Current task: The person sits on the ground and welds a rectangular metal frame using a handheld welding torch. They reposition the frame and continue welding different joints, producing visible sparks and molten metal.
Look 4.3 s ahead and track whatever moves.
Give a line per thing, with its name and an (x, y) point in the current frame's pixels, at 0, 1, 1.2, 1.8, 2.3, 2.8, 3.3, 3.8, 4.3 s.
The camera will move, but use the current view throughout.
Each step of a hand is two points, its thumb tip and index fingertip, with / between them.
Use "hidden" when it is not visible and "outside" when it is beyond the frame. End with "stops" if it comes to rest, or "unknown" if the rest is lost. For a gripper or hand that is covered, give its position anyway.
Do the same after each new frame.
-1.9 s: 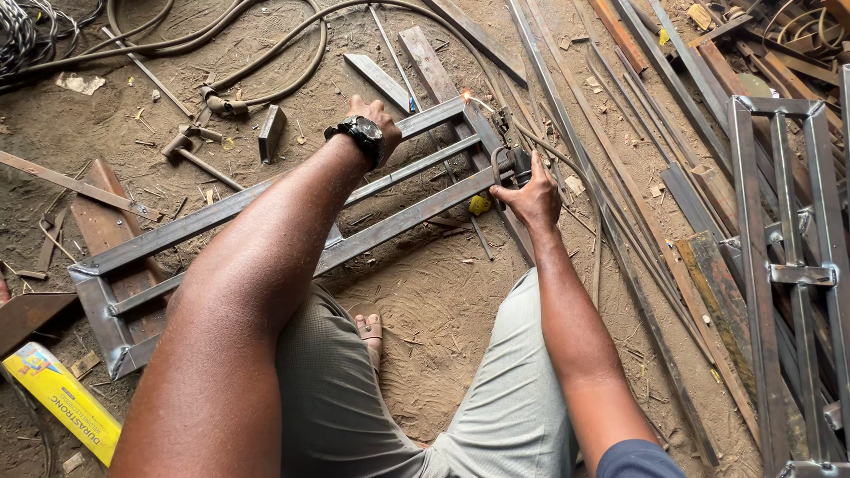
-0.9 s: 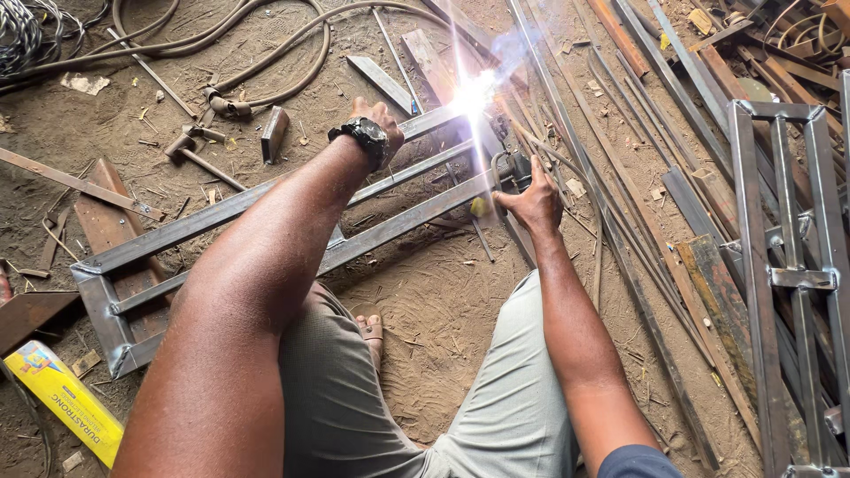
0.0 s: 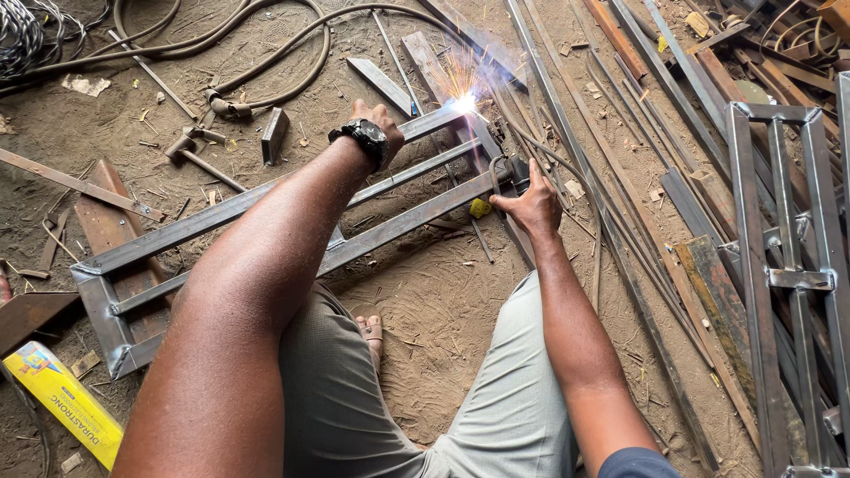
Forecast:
black welding electrode holder with cable: (518, 170) (515, 173) (515, 174) (514, 175) (537, 171) (554, 205) (544, 197) stops
right hand: (488, 198)/(536, 153) (487, 203)/(534, 157) (486, 204)/(534, 157) (484, 205)/(531, 158) (508, 201)/(561, 165) (524, 229)/(574, 197) (513, 220)/(563, 191) stops

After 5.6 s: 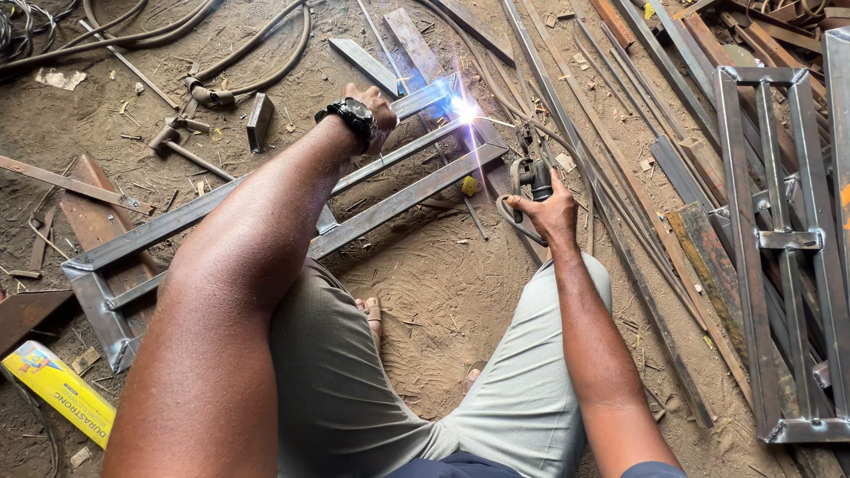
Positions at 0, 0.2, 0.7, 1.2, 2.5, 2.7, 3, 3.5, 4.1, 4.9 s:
black welding electrode holder with cable: (538, 174) (543, 170) (540, 174) (539, 174) (540, 177) (540, 177) (540, 176) (540, 174) (571, 203) (564, 208)
right hand: (506, 199)/(543, 172) (509, 197)/(548, 173) (508, 198)/(547, 172) (507, 196)/(547, 171) (508, 198)/(554, 169) (507, 200)/(553, 170) (508, 199)/(553, 170) (508, 199)/(549, 171) (543, 226)/(590, 196) (536, 231)/(583, 199)

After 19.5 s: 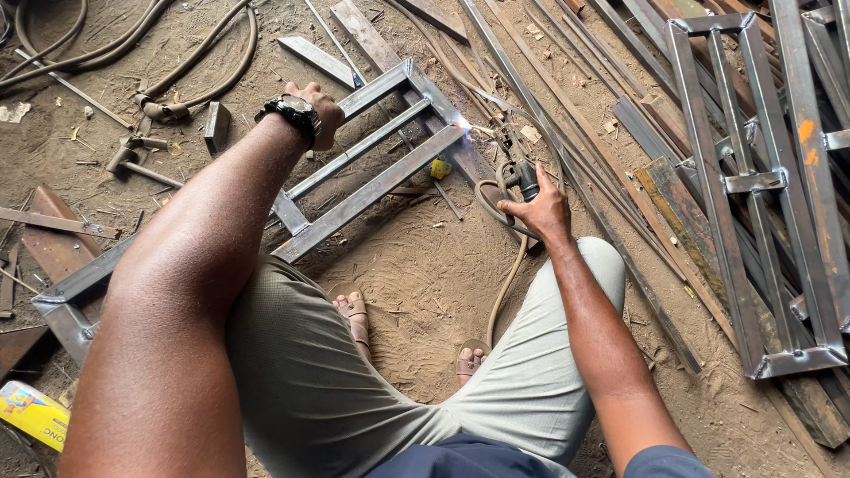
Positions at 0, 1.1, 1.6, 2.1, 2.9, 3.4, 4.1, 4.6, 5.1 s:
black welding electrode holder with cable: (525, 175) (526, 175) (525, 176) (524, 175) (527, 173) (528, 174) (528, 174) (528, 174) (507, 181)
right hand: (496, 202)/(544, 159) (499, 201)/(546, 160) (497, 202)/(545, 162) (498, 203)/(543, 162) (499, 201)/(546, 161) (499, 200)/(546, 162) (499, 201)/(547, 163) (498, 201)/(546, 161) (499, 211)/(525, 166)

